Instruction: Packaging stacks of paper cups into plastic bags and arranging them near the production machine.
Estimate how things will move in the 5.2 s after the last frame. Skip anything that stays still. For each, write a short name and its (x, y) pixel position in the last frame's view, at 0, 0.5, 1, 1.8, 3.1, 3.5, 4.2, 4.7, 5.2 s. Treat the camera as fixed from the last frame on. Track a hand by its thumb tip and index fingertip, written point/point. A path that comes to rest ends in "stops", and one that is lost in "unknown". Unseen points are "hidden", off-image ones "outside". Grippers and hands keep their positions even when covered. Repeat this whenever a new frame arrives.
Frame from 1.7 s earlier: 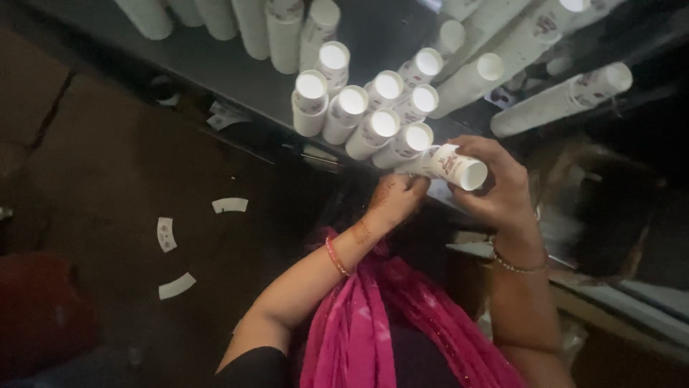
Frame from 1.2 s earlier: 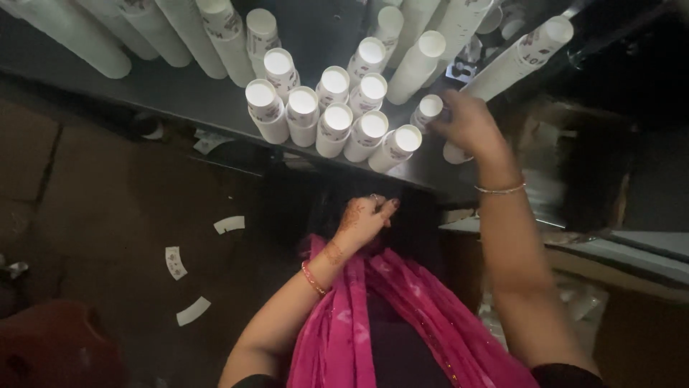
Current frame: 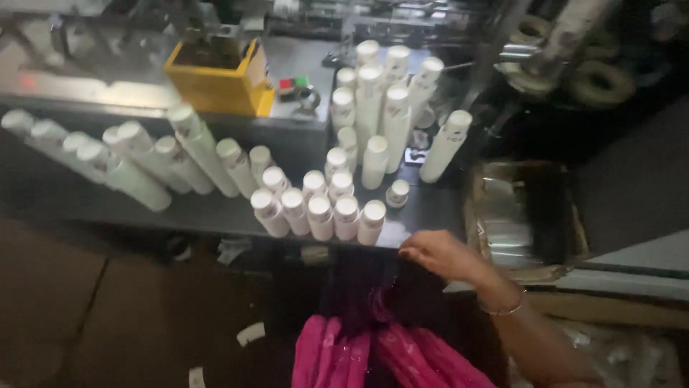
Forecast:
right hand: (408, 251)/(404, 248) (361, 131)/(360, 130) (305, 94)/(297, 83) (298, 88)/(293, 75) stops

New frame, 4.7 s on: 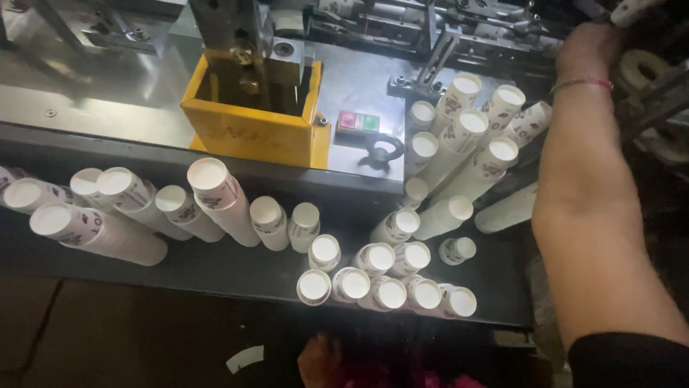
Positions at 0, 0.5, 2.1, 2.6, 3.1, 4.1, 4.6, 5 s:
right hand: (575, 30)/(583, 30) (567, 50)/(576, 48) (372, 136)/(353, 120) (366, 136)/(351, 119) (365, 137)/(352, 119) unknown

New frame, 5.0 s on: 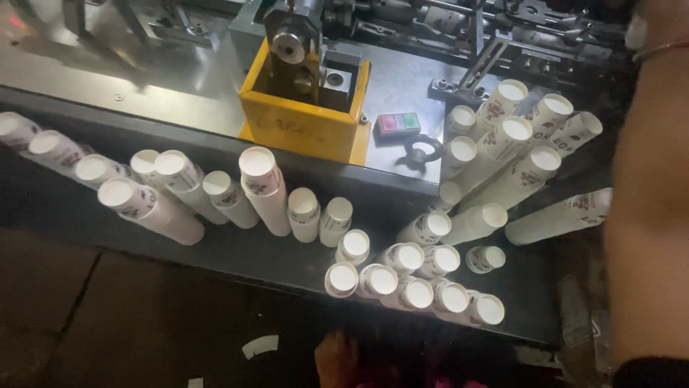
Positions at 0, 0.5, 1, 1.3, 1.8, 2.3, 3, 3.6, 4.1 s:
crumpled paper cup: hidden (414, 163) (415, 295) outside outside outside hidden hidden hidden
left hand: (352, 338)/(343, 332) (349, 344)/(343, 346) (336, 342)/(335, 342) (366, 382)/(378, 371) outside outside outside (375, 382)/(375, 375) outside/(404, 378)

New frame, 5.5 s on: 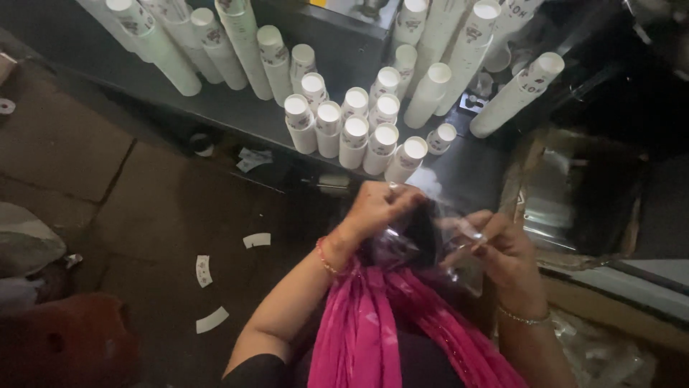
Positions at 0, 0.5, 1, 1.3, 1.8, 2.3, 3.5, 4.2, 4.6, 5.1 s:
tall stack of paper cups: (406, 161) (406, 161) (406, 161) (406, 161) (414, 168) (421, 255) hidden hidden hidden hidden
tall stack of paper cups: (427, 96) (427, 96) (427, 96) (427, 96) (427, 96) (427, 96) (447, 105) (438, 177) (433, 179) (426, 173)
clear plastic bag: (431, 237) (471, 260) (475, 259) (456, 257) (420, 193) (420, 253) hidden hidden hidden hidden
left hand: (417, 198)/(421, 198) (431, 219)/(435, 219) (422, 224)/(437, 202) (435, 239)/(423, 240) (402, 167)/(407, 162) (407, 188)/(411, 182) (406, 208)/(411, 206) (450, 195)/(434, 164) (442, 198)/(422, 167) (412, 194)/(400, 196)
right hand: (477, 242)/(475, 246) (450, 224)/(433, 218) (462, 245)/(445, 247) (448, 227)/(450, 227) (430, 150)/(434, 149) (426, 205)/(421, 197) (451, 92)/(463, 74) (456, 181)/(462, 167) (486, 180)/(497, 174) (433, 175)/(448, 163)

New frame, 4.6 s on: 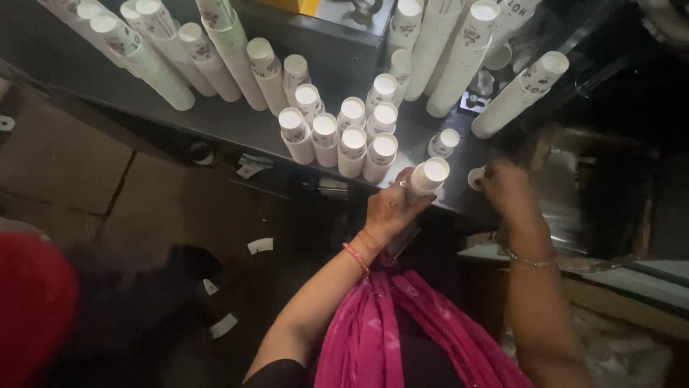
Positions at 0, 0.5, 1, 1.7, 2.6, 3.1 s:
tall stack of paper cups: (426, 179) (414, 173) (412, 167) stops
clear plastic bag: hidden hidden hidden hidden (426, 222) (447, 244)
left hand: (435, 199)/(413, 168) (405, 195)/(394, 198) (407, 183)/(401, 186) (418, 201)/(406, 206) (391, 191)/(411, 189) (422, 221)/(432, 206)
right hand: (480, 178)/(492, 172) (422, 178)/(436, 166) (416, 179)/(429, 162) (461, 142)/(475, 124) (438, 245)/(442, 243) (437, 238)/(427, 221)

